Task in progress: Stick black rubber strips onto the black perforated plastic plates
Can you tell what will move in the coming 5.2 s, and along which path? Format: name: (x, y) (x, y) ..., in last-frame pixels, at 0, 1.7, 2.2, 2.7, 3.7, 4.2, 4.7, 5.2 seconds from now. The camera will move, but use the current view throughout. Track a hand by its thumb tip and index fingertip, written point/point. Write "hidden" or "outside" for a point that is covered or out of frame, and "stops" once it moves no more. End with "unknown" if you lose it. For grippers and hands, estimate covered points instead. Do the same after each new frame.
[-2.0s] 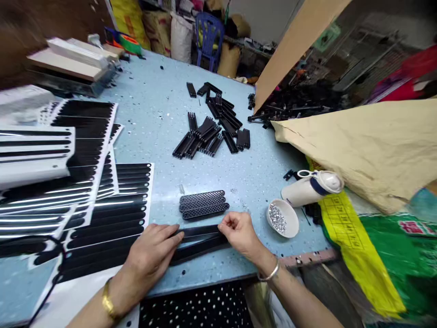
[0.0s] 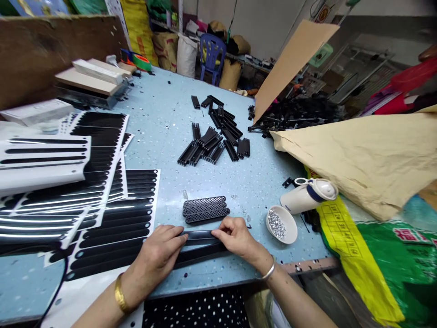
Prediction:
white backing sheet of black strips: (116, 241) (116, 241) (116, 241) (113, 265) (115, 290) (105, 297) (130, 227) (130, 227)
black rubber strip: (102, 268) (102, 268) (102, 268) (102, 268) (115, 312) (160, 257) (188, 305) (205, 268)
left hand: (180, 240)/(191, 238) (192, 233)/(192, 241) unknown
right hand: (214, 230)/(220, 237) (217, 228)/(219, 238) (175, 308)/(179, 307) outside outside/(79, 326) (151, 239)/(150, 246) (177, 311)/(179, 300) (224, 273)/(219, 267)

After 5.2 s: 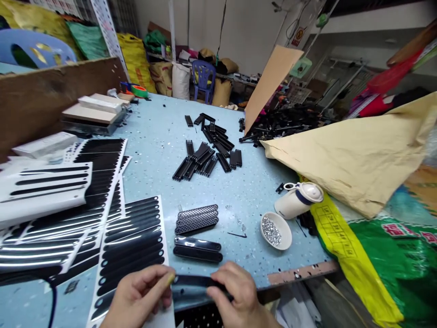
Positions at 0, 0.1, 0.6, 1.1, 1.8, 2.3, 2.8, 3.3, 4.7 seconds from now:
black perforated plastic plate: (197, 226) (197, 226) (197, 226) (194, 227) (194, 235) stops
black rubber strip: (199, 282) (213, 259) (213, 239) (216, 220) (194, 230) stops
left hand: (175, 276)/(173, 277) (170, 262)/(168, 256) (177, 252)/(179, 245) (172, 235)/(176, 230) (173, 235)/(179, 231) (174, 235)/(180, 230) (174, 236)/(180, 231) (175, 235)/(179, 231) (176, 235)/(181, 228)
right hand: (216, 284)/(211, 279) (223, 263)/(221, 262) (219, 246)/(217, 246) (223, 224)/(221, 221) (209, 233)/(205, 230) (205, 232)/(202, 231) stops

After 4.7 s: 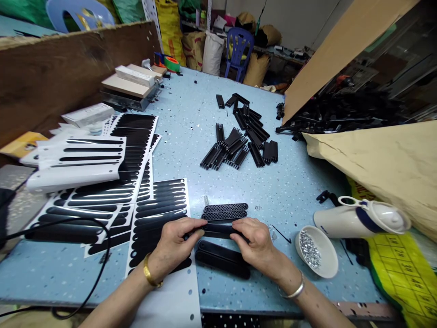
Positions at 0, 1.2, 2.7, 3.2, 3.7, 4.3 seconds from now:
black perforated plastic plate: (220, 231) (219, 231) (225, 229) (233, 229) stops
black rubber strip: (221, 229) (219, 229) (226, 228) (233, 228) stops
left hand: (202, 229)/(209, 222) (202, 230)/(208, 227) (207, 233)/(216, 226) (227, 232)/(239, 229) (229, 249)/(238, 255) (228, 236)/(239, 233)
right hand: (234, 232)/(229, 231) (234, 233)/(230, 230) (252, 233)/(248, 224) (244, 238)/(240, 224) (244, 238)/(242, 221) (246, 237)/(245, 221)

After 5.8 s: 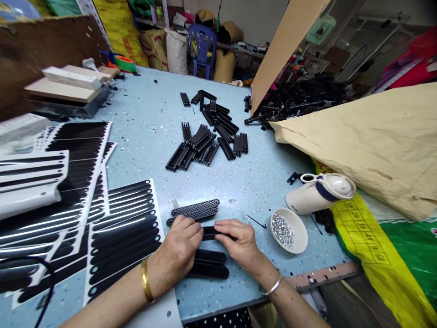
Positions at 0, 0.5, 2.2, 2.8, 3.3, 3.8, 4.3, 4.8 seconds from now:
white backing sheet of black strips: (126, 245) (126, 245) (92, 321) outside (96, 321) (97, 265) stops
black perforated plastic plate: (208, 233) (208, 233) (190, 246) stops
black rubber strip: (208, 231) (209, 231) (190, 245) stops
black rubber strip: hidden hidden outside outside (102, 309) outside (193, 261) (212, 232)
left hand: (199, 236)/(209, 238) (198, 235)/(209, 236) outside outside outside outside (165, 256)/(166, 257) (169, 240)/(169, 239)
right hand: (217, 234)/(212, 229) (218, 235)/(214, 231) outside outside (98, 286)/(88, 302) outside (211, 266)/(208, 260) (217, 235)/(214, 232)

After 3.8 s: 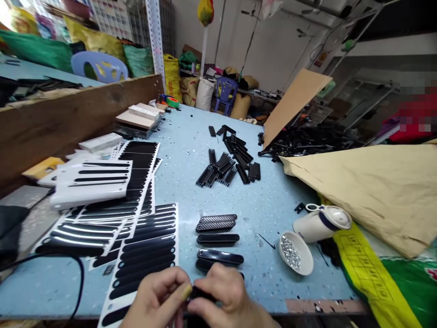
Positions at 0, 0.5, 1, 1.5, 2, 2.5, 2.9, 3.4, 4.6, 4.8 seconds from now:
black rubber strip: (203, 294) (222, 253) (232, 238) (228, 229) (215, 229) stops
left hand: (204, 284)/(195, 301) (207, 242)/(203, 247) (202, 236)/(200, 237) (200, 230)/(203, 224) (200, 229)/(203, 226) (200, 229)/(203, 227) (199, 229)/(203, 227) (198, 228)/(203, 223) (201, 230)/(205, 227) (201, 230)/(206, 228)
right hand: (194, 300)/(194, 284) (237, 258)/(235, 253) (237, 241)/(235, 238) (233, 232)/(232, 228) (224, 231)/(222, 227) stops

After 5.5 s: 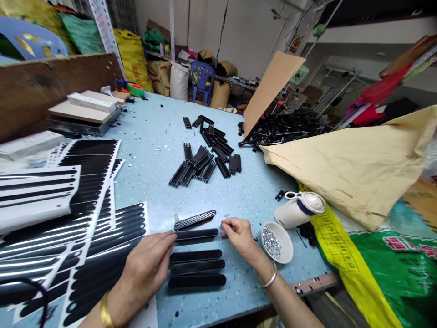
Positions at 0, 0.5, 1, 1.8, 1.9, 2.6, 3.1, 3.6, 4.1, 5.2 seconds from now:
white backing sheet of black strips: (109, 264) (109, 264) (104, 312) outside (99, 322) (114, 273) stops
black perforated plastic plate: (195, 235) (199, 247) stops
black rubber strip: (196, 233) (199, 246) stops
black rubber strip: hidden hidden (95, 307) outside outside (184, 240) (191, 287) (220, 233) (203, 223) (194, 228)
left hand: (171, 247)/(182, 237) (159, 273)/(168, 254) outside outside outside unknown
right hand: (222, 222)/(218, 226) (219, 235)/(217, 245) outside outside outside (172, 256)/(169, 247) (208, 296)/(200, 284) (224, 237)/(220, 236) (215, 224)/(210, 221) (206, 224)/(202, 224)

